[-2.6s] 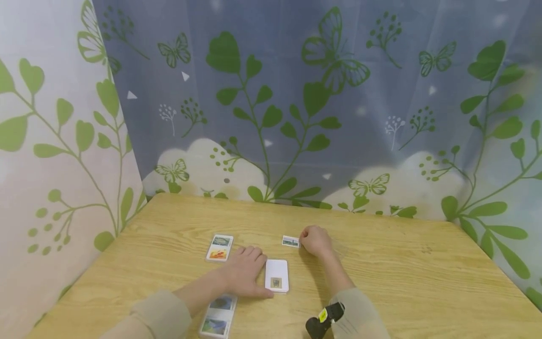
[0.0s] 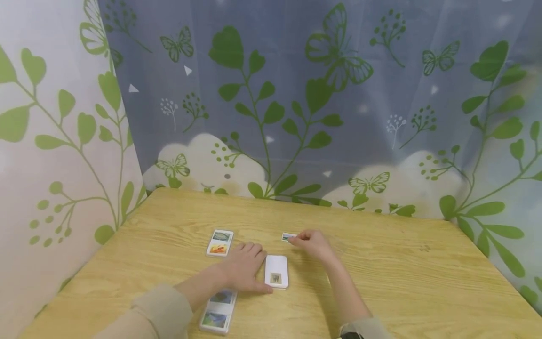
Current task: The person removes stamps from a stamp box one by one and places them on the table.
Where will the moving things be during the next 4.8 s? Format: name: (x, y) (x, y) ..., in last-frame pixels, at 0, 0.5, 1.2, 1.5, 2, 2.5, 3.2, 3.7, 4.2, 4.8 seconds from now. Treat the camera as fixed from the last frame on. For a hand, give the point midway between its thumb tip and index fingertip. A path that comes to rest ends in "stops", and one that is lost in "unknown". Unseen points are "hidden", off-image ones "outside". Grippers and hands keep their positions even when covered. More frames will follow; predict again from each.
small square brown stamp: (276, 278) (276, 278) (276, 279) (276, 278) (276, 277) (278, 275) (282, 270) (283, 271) (285, 266) (291, 252)
right hand: (291, 238) (286, 254) (283, 267) (283, 270) (284, 269) (285, 268) (286, 266) (287, 264) (288, 259) (295, 245)

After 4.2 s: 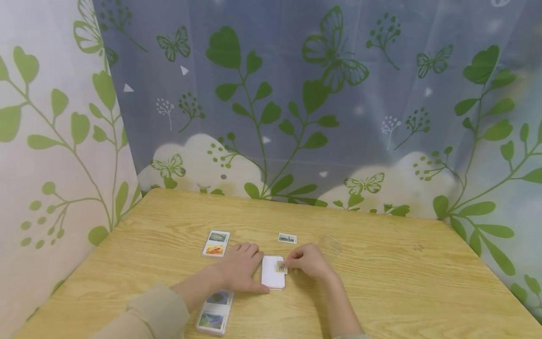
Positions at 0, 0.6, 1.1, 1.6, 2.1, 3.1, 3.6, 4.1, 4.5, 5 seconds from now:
small square brown stamp: (281, 266) (288, 252) stops
right hand: (285, 260) (292, 245) (293, 242) (291, 245) (290, 245) (304, 232) (321, 232) (329, 238) (328, 249) (329, 249)

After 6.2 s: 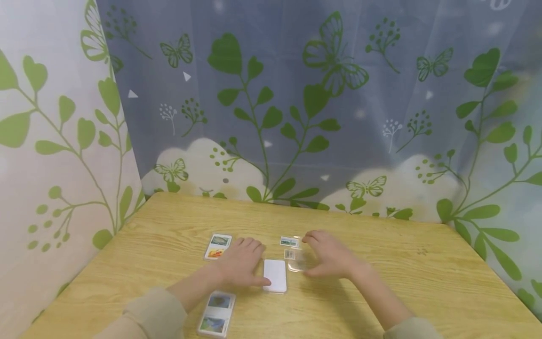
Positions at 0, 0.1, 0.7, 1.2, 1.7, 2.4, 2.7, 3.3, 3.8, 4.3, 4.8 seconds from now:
clear plastic stamp box lid: (299, 255) (295, 258) (276, 270) stops
left hand: (269, 259) (270, 258) (274, 262) (270, 267) stops
right hand: (303, 251) (299, 253) (283, 266) (278, 269) stops

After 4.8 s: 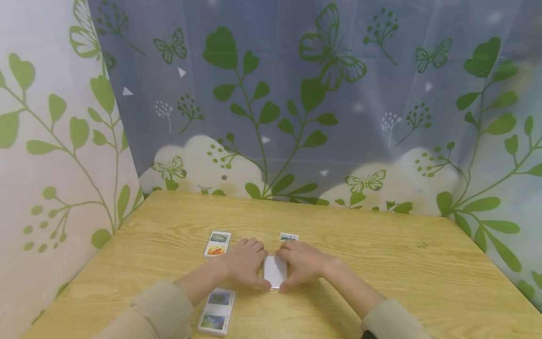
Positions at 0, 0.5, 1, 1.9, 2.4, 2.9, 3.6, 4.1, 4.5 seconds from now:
left hand: (270, 265) (269, 266) (269, 265) (268, 264) (247, 227) (222, 226) (216, 232) (217, 239) (218, 240)
right hand: (277, 267) (279, 269) (278, 269) (276, 266) (282, 243) (274, 236) (248, 221) (237, 225) (235, 228)

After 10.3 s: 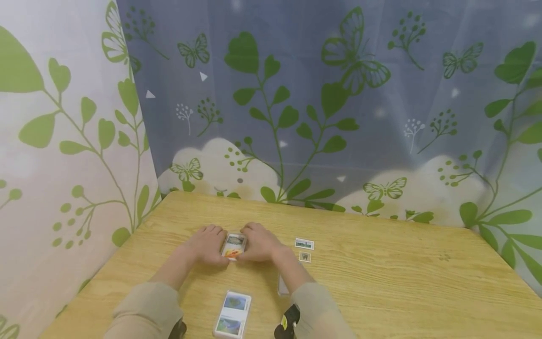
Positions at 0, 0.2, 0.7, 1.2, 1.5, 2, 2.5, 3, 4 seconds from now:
clear plastic stamp box lid: (235, 244) (240, 241) (259, 234) (277, 231) (290, 229) (280, 238) (277, 240) (277, 240) hidden
right hand: (241, 240) (247, 236) (263, 230) (280, 228) (290, 226) (278, 233) (275, 237) (272, 229) (249, 227)

